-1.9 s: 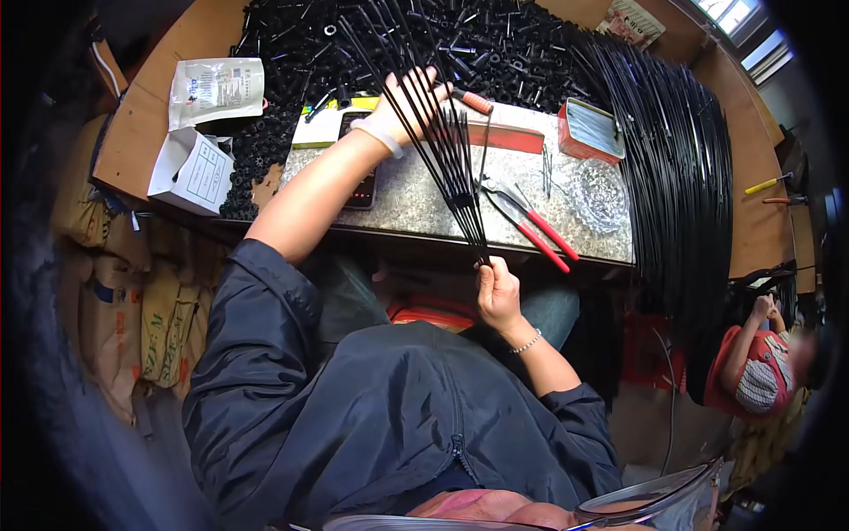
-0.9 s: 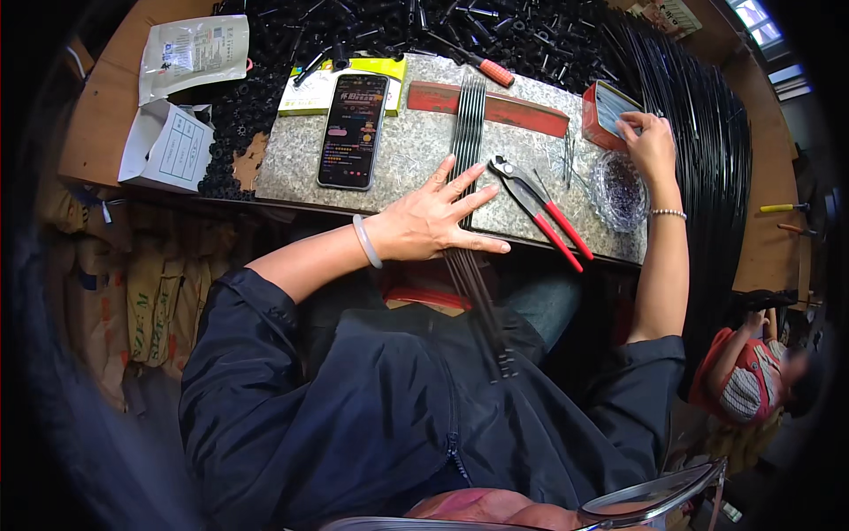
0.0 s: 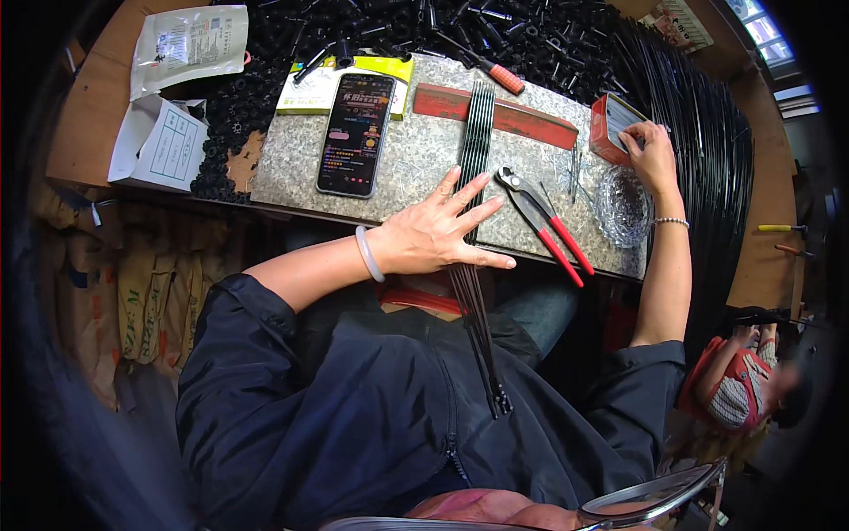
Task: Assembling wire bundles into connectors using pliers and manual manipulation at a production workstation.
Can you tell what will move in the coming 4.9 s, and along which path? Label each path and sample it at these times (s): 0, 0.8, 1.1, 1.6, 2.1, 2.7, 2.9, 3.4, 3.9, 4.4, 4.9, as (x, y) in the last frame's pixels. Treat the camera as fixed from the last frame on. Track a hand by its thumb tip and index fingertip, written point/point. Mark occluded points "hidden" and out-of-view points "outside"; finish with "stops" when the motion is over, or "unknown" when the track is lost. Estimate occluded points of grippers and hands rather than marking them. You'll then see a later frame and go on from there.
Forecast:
thin silver wire: (624, 135) (506, 102) (501, 101) hidden hidden hidden hidden hidden hidden (537, 99) (514, 100)
right hand: (626, 135)/(632, 134) (514, 98)/(519, 94) (510, 98)/(515, 95) (504, 115)/(492, 99) (508, 127)/(491, 113) (479, 114)/(493, 104) (476, 107)/(492, 100) (480, 95)/(493, 94) (482, 89)/(494, 88) (539, 97)/(543, 99) (522, 99)/(528, 96)

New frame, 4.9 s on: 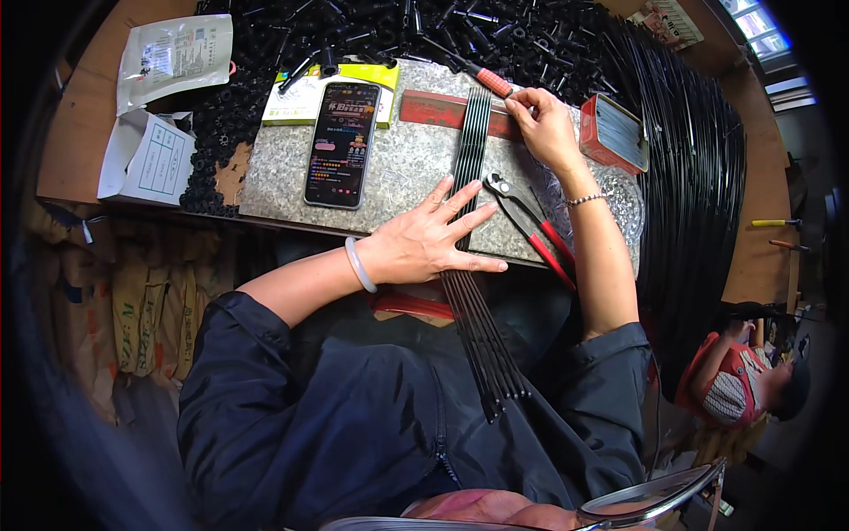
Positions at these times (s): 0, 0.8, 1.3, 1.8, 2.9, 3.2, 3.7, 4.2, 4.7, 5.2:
thin silver wire: (501, 104) (500, 104) (492, 100) (483, 100) (479, 96) (478, 94) (503, 81) hidden hidden hidden
right hand: (510, 102)/(516, 99) (509, 100)/(514, 102) (502, 101)/(505, 97) (495, 103)/(497, 101) (490, 100)/(494, 97) (488, 97)/(490, 93) (518, 83)/(523, 68) (619, 128)/(622, 124) (600, 106)/(600, 103) (609, 133)/(613, 132)

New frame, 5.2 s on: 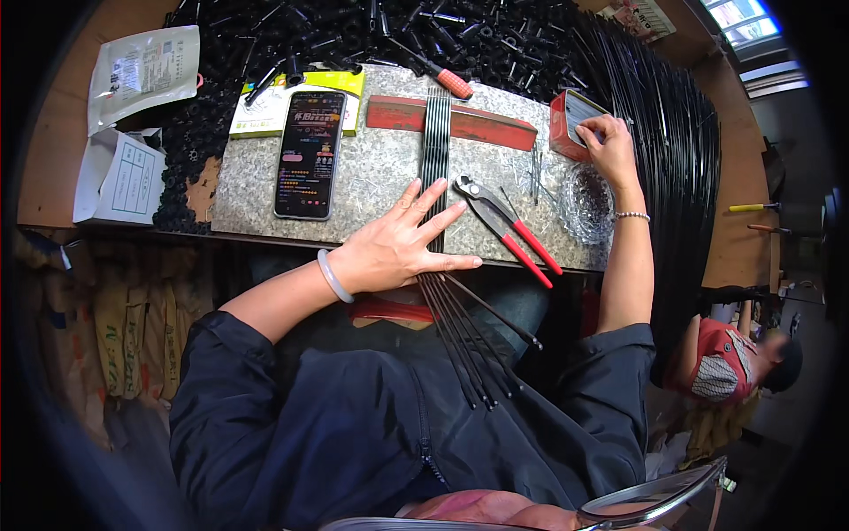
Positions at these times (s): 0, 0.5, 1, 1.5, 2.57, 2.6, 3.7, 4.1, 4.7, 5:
bundle of black umbrella ribs: (432, 255) (434, 254) (436, 254) (435, 255) (437, 256) (437, 256) (437, 238) (453, 252) (459, 290) (459, 289)
thin silver wire: (581, 129) (487, 93) (457, 95) (451, 98) (449, 103) (450, 103) (443, 95) (468, 115) (484, 147) (483, 151)
thin silver wire: hidden hidden hidden hidden hidden hidden hidden (602, 114) (543, 344) (535, 341)
left hand: (427, 257)/(482, 261) (428, 257)/(484, 260) (430, 267)/(486, 262) (428, 268)/(486, 262) (430, 267)/(487, 266) (430, 267)/(487, 266) (429, 264)/(485, 259) (491, 310)/(537, 247) (493, 333)/(524, 313) (490, 333)/(513, 310)
right hand: (581, 129)/(585, 127) (501, 94)/(505, 92) (466, 94)/(471, 95) (460, 95)/(466, 95) (465, 98)/(463, 92) (465, 97)/(463, 91) (578, 121)/(583, 116) (605, 116)/(607, 115) (556, 348)/(574, 351) (550, 346)/(567, 348)

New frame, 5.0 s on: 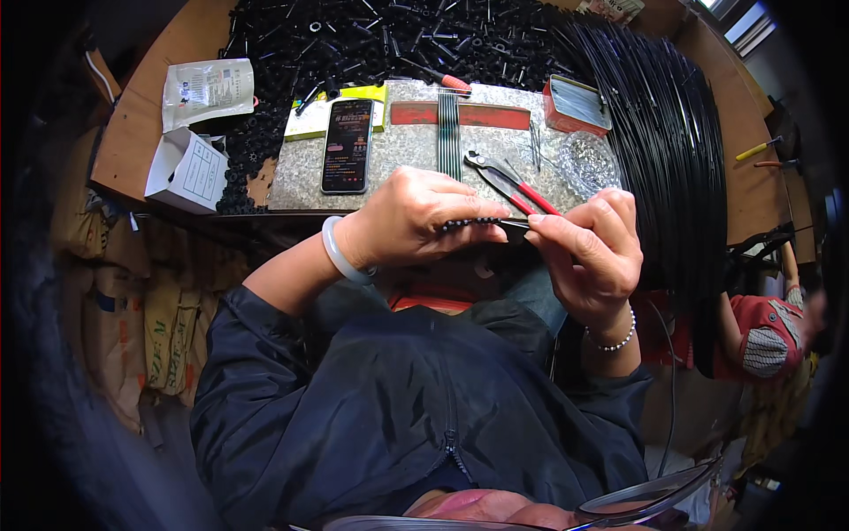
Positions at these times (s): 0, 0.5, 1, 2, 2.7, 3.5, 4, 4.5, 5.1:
bundle of black umbrella ribs: (452, 199) (452, 203) (450, 205) (455, 201) (462, 229) (472, 274) (462, 340) (474, 320) (472, 324)
thin silver wire: (448, 96) (446, 94) (445, 94) (449, 96) hidden hidden (480, 225) hidden hidden
thin silver wire: (513, 223) (498, 227) (491, 228) (479, 240) (492, 243) (511, 247) (491, 236) (497, 225) (500, 230)
left hand: (485, 240)/(500, 214) (484, 262)/(501, 218) (477, 256)/(488, 220) (435, 214)/(469, 152) (420, 260)/(427, 242) (512, 256)/(529, 158) (454, 91)/(455, 74) (455, 45)/(451, 30) (526, 66)/(516, 63)
right hand: (532, 234)/(540, 221) (520, 239)/(520, 222) (516, 234)/(517, 218) (432, 247)/(450, 221) (481, 365)/(495, 322) (464, 272)/(443, 258) (481, 237)/(454, 249) (483, 223)/(459, 236) unknown

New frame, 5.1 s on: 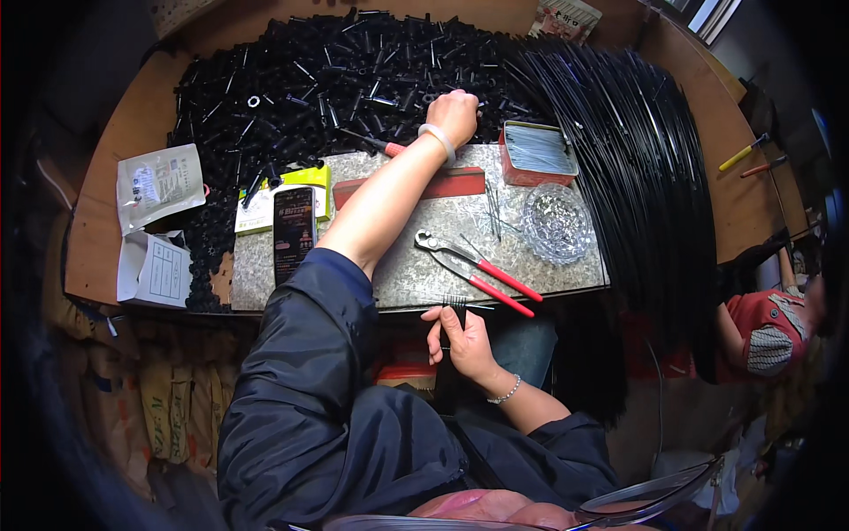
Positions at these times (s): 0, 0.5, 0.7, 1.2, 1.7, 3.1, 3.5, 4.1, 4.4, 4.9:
bundle of black umbrella ribs: (444, 410) (443, 415) (429, 433) (420, 442) (417, 441) (424, 438) stops
thin silver wire: hidden (448, 305) (436, 317) (430, 334) (422, 335) (430, 330) stops
thin silver wire: (463, 311) (466, 317) (457, 328) (435, 342) (428, 343) (434, 337) stops
black plastic runner tube: hidden (397, 218) (385, 268) (369, 331) (384, 326) (404, 332) (403, 331) (401, 333) (407, 331) (411, 330)
black plastic top cap: hidden (387, 228) (373, 275) (345, 331) (352, 321) (350, 344) (358, 346) (359, 337) (368, 334) (370, 330)
left hand: (479, 111)/(468, 109) (397, 234)/(394, 221) (389, 275)/(387, 262) (373, 338)/(392, 328) (377, 325)/(395, 323) (375, 345)/(408, 318) (401, 350)/(404, 324) (395, 347)/(404, 327) (400, 348)/(407, 336) (401, 347)/(406, 339)

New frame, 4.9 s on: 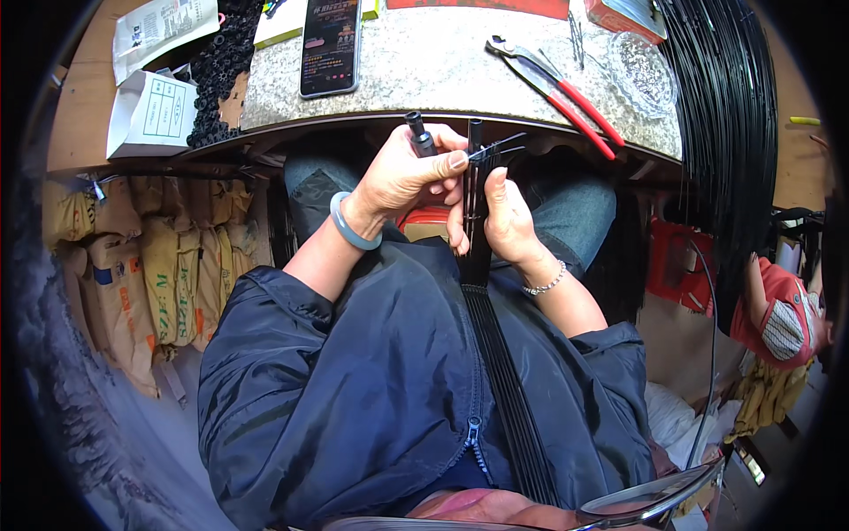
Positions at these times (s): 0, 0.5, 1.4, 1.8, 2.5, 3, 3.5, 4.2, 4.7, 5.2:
bundle of black umbrella ribs: (475, 288) (476, 287) (474, 287) (474, 286) (474, 285) (465, 287) (463, 284) (486, 169) (459, 150) (437, 145)
thin silver wire: (495, 145) (481, 142) (482, 142) (482, 142) (487, 149) (494, 156) (501, 171) (497, 102) (477, 98) (457, 95)
thin silver wire: (499, 154) (492, 149) (497, 151) (499, 152) (505, 154) (506, 156) hidden hidden (527, 129) (498, 120)
black plastic top cap: (421, 135) (411, 94) (475, 97) (467, 93) (477, 107) (492, 113) (502, 132) (501, 58) (492, 52) (464, 51)
left hand: (461, 159)/(465, 153) (426, 85)/(447, 72) (473, 90)/(489, 87) (474, 113)/(487, 122) (475, 138)/(491, 124) (485, 179)/(507, 139) (482, 193)/(504, 153) (452, 90)/(499, 97) (498, 142)/(470, 76) (449, 107)/(451, 78)
right hand: (505, 166)/(451, 198) (492, 161)/(460, 218) unknown

